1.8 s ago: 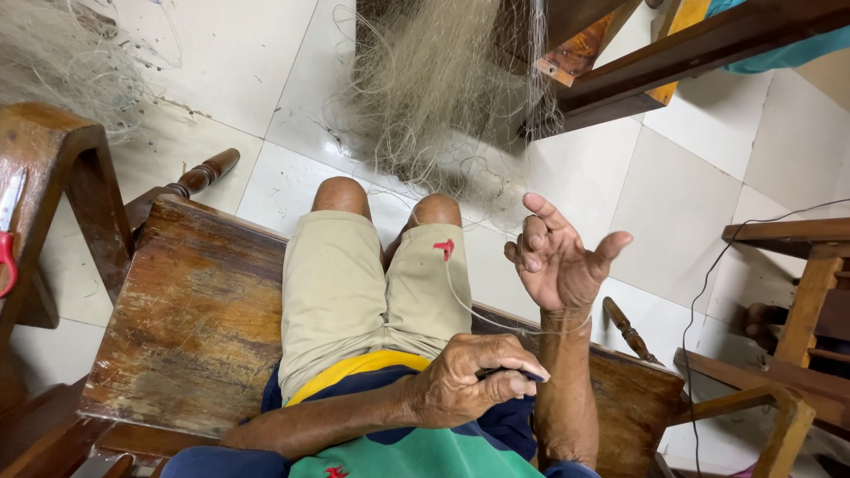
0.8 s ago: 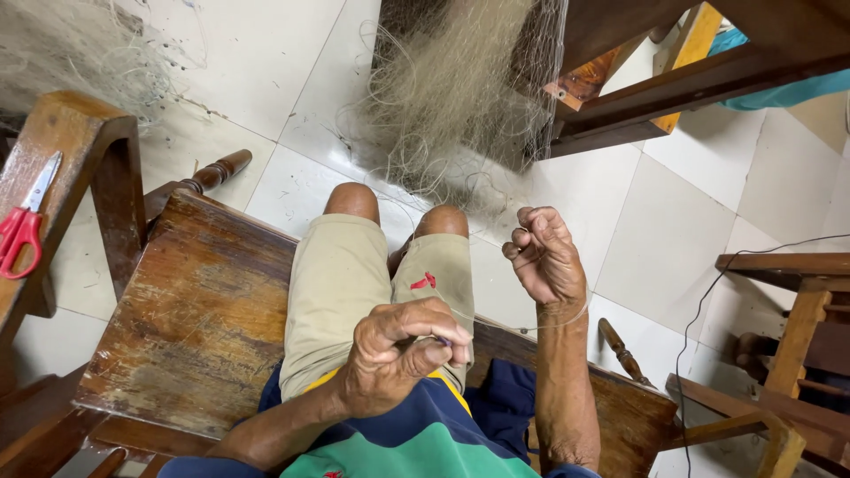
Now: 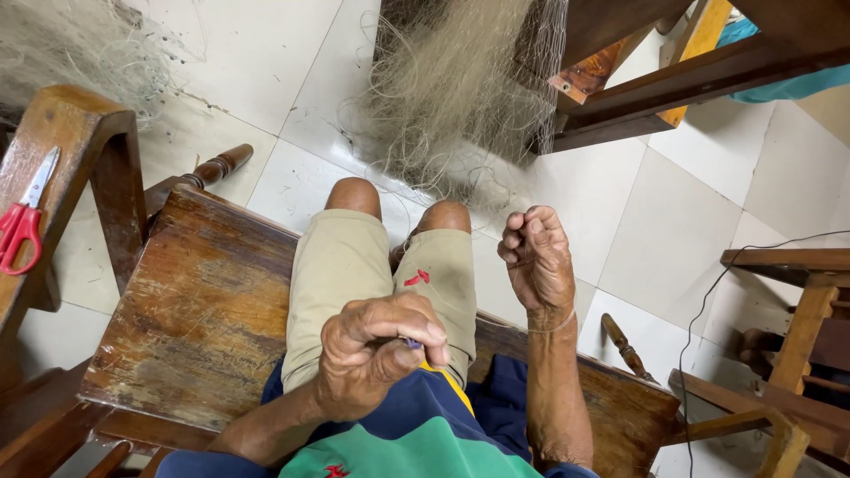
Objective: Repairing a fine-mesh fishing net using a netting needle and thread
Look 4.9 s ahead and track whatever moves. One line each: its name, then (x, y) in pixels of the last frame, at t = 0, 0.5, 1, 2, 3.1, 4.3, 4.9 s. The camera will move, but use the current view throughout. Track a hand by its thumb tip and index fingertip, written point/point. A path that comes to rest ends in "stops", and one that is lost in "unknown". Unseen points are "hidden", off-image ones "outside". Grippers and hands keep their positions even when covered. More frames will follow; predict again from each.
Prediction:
blue netting needle: (410, 344) (344, 294) (325, 259) (434, 335) (614, 420) (510, 231) (512, 220)
fine-mesh fishing net: (458, 80) (461, 96) (459, 102) (466, 100) (464, 86) (466, 87) (464, 93)
left hand: (416, 355)/(438, 341) (355, 306)/(370, 287) (336, 268)/(350, 252) (450, 334)/(480, 321) (609, 430)/(635, 417) (517, 232)/(521, 229) (510, 220)/(519, 215)
right hand: (532, 222)/(531, 221) (543, 227)/(538, 228) (571, 230)/(548, 228) (552, 234)/(544, 216) (562, 247)/(538, 248) (544, 246)/(545, 253) (542, 249)/(542, 254)

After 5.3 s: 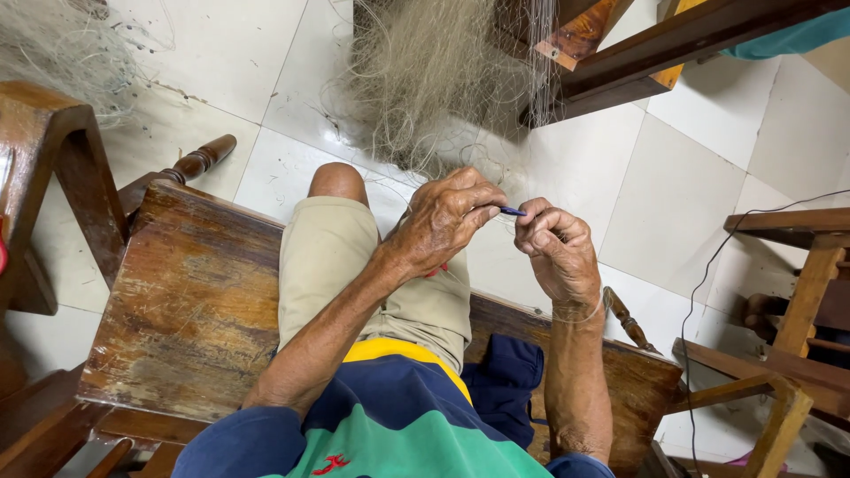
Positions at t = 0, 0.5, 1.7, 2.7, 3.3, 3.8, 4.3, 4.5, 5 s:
blue netting needle: (502, 210) (503, 214) (455, 279) (460, 291) (460, 279) (457, 225) (455, 309) (451, 323) (448, 335)
left hand: (499, 206)/(508, 204) (500, 212)/(508, 210) (466, 285)/(485, 287) (471, 296)/(474, 281) (468, 294)/(484, 293) (487, 236)/(489, 241) (476, 307)/(485, 296) (471, 322)/(476, 313) (466, 333)/(473, 324)
right hand: (534, 235)/(535, 240) (531, 234)/(531, 241) (512, 230)/(515, 240) (509, 228)/(507, 230) (496, 235)/(510, 224) stops

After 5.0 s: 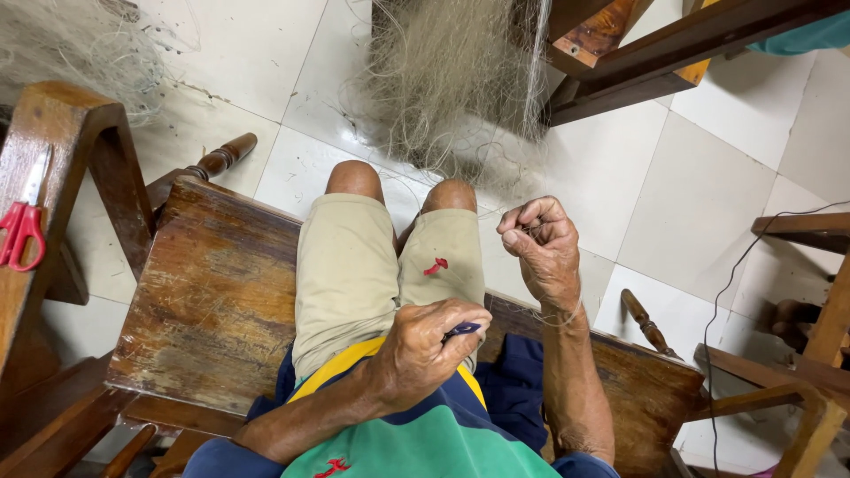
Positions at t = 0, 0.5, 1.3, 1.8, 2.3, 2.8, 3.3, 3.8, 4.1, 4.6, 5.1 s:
blue netting needle: (461, 329) (449, 275) (464, 249) (453, 259) (444, 277) (458, 297) (424, 269) (478, 300) (520, 324) (496, 336) (436, 319)
fine-mesh fishing net: (452, 72) (454, 71) (454, 69) (455, 66) (456, 69) (458, 69) (462, 68) (455, 69) (453, 69) (456, 72) (471, 62)
left hand: (479, 328)/(486, 318) (482, 268)/(492, 270) (505, 242)/(516, 240) (489, 253)/(498, 250) (480, 269)/(484, 268) (492, 290)/(500, 285) (464, 265)/(474, 263) (508, 291)/(521, 283) (531, 317)/(539, 306) (514, 328)/(516, 320) (471, 313)/(476, 304)
right hand: (506, 234)/(526, 219) (505, 228)/(526, 216) (501, 224)/(521, 206) (501, 223)/(523, 203) (511, 222)/(521, 187) (524, 220)/(531, 200) (549, 226)/(571, 206) (530, 227)/(527, 229) (542, 232)/(521, 235) (605, 234)/(542, 250) (629, 234)/(568, 216)

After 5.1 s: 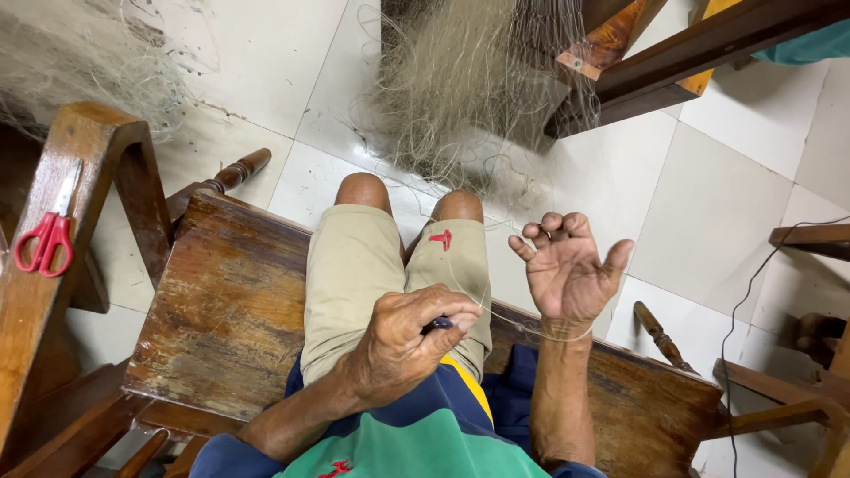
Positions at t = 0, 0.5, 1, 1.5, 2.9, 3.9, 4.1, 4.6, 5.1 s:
blue netting needle: (437, 324) (459, 350) (457, 360) (436, 376) (548, 401) (576, 406) (577, 400) (561, 395) (546, 394)
fine-mesh fishing net: (471, 80) (462, 72) (465, 66) (454, 51) (442, 61) (440, 70) (444, 68) (457, 67) (458, 69)
left hand: (472, 319)/(477, 310) (493, 350)/(499, 336) (491, 360)/(501, 344) (484, 381)/(496, 360) (573, 429)/(577, 383) (569, 370)/(581, 373) (566, 368)/(568, 378) (539, 366)/(556, 373) (536, 367)/(531, 380)
right hand: (630, 242)/(569, 225) (567, 259)/(525, 259) (493, 284)/(497, 271) (541, 283)/(544, 270) (688, 355)/(600, 275) (580, 315)/(562, 286) (581, 308)/(567, 289) (619, 314)/(592, 259) (708, 294)/(619, 281)

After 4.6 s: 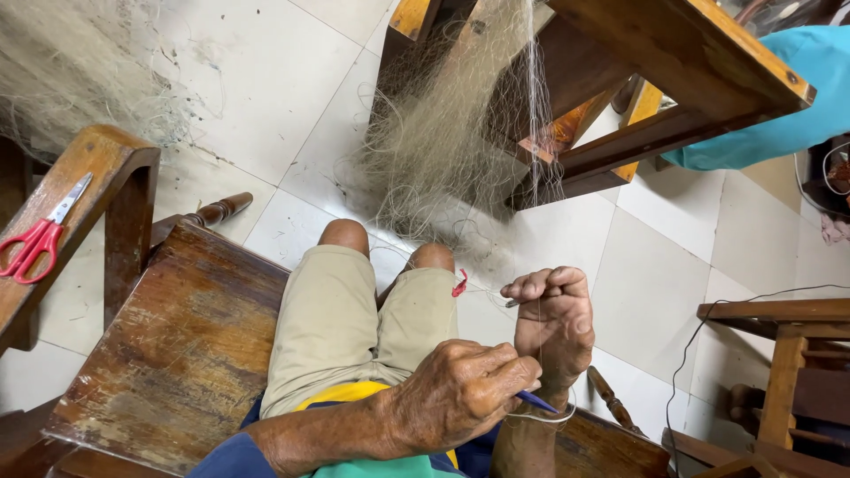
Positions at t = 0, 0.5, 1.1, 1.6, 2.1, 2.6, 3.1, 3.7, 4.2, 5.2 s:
blue netting needle: (533, 400) (519, 399) (533, 404) (511, 373) (424, 234) (515, 243) (525, 257) (532, 261) (537, 263) (615, 116)
fine-mesh fishing net: (454, 126) (455, 128) (453, 128) (450, 126) (452, 122) (463, 127) (470, 129) (471, 128) (464, 130) (461, 96)
left hand: (513, 376)/(529, 378) (511, 377)/(507, 385) (495, 378)/(524, 379) (513, 372)/(525, 341) (434, 208)/(459, 220) (511, 243)/(525, 235) (513, 248)/(519, 253) (528, 259)/(539, 247) (542, 268)/(551, 256) (611, 140)/(626, 139)
right hand: (579, 326)/(555, 284) (645, 314)/(578, 294) (553, 317)/(536, 305) (542, 306)/(544, 307) (555, 305)/(557, 310) (546, 303)/(546, 308) (539, 306)/(540, 310) (533, 302)/(533, 306) (515, 299)/(519, 305) (528, 298)/(529, 286)

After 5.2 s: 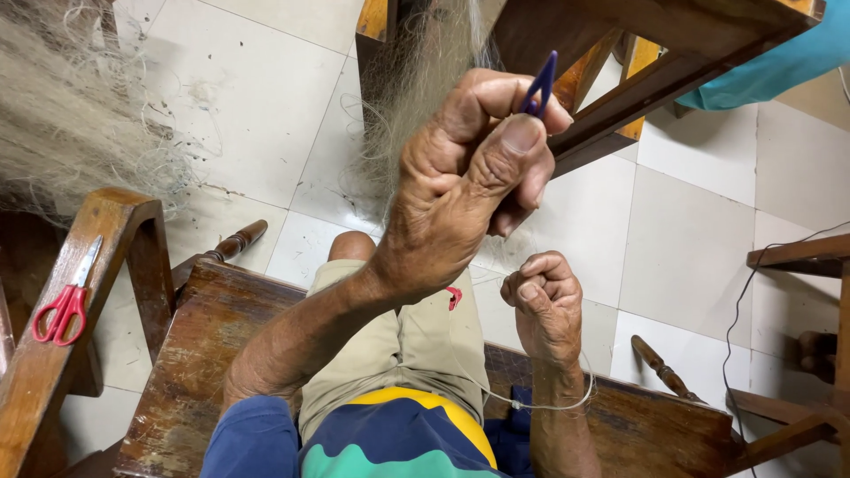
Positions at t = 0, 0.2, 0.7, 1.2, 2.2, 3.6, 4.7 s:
blue netting needle: (535, 101) (529, 102) (512, 39) (587, 137) (439, 388) (417, 242) (391, 247)
fine-mesh fishing net: (422, 93) (417, 81) (419, 85) (421, 89) (430, 130) stops
left hand: (531, 128)/(556, 121) (524, 130)/(550, 124) (514, 74)/(535, 69) (562, 185)/(608, 173) (430, 407)/(454, 415) (436, 235)/(436, 238) (408, 237)/(408, 239)
right hand: (526, 287)/(528, 274) (535, 288)/(539, 271) (549, 287)/(553, 261) (527, 270)/(534, 264) (516, 259)/(521, 263) (542, 261)/(540, 259) (555, 255)/(551, 254)

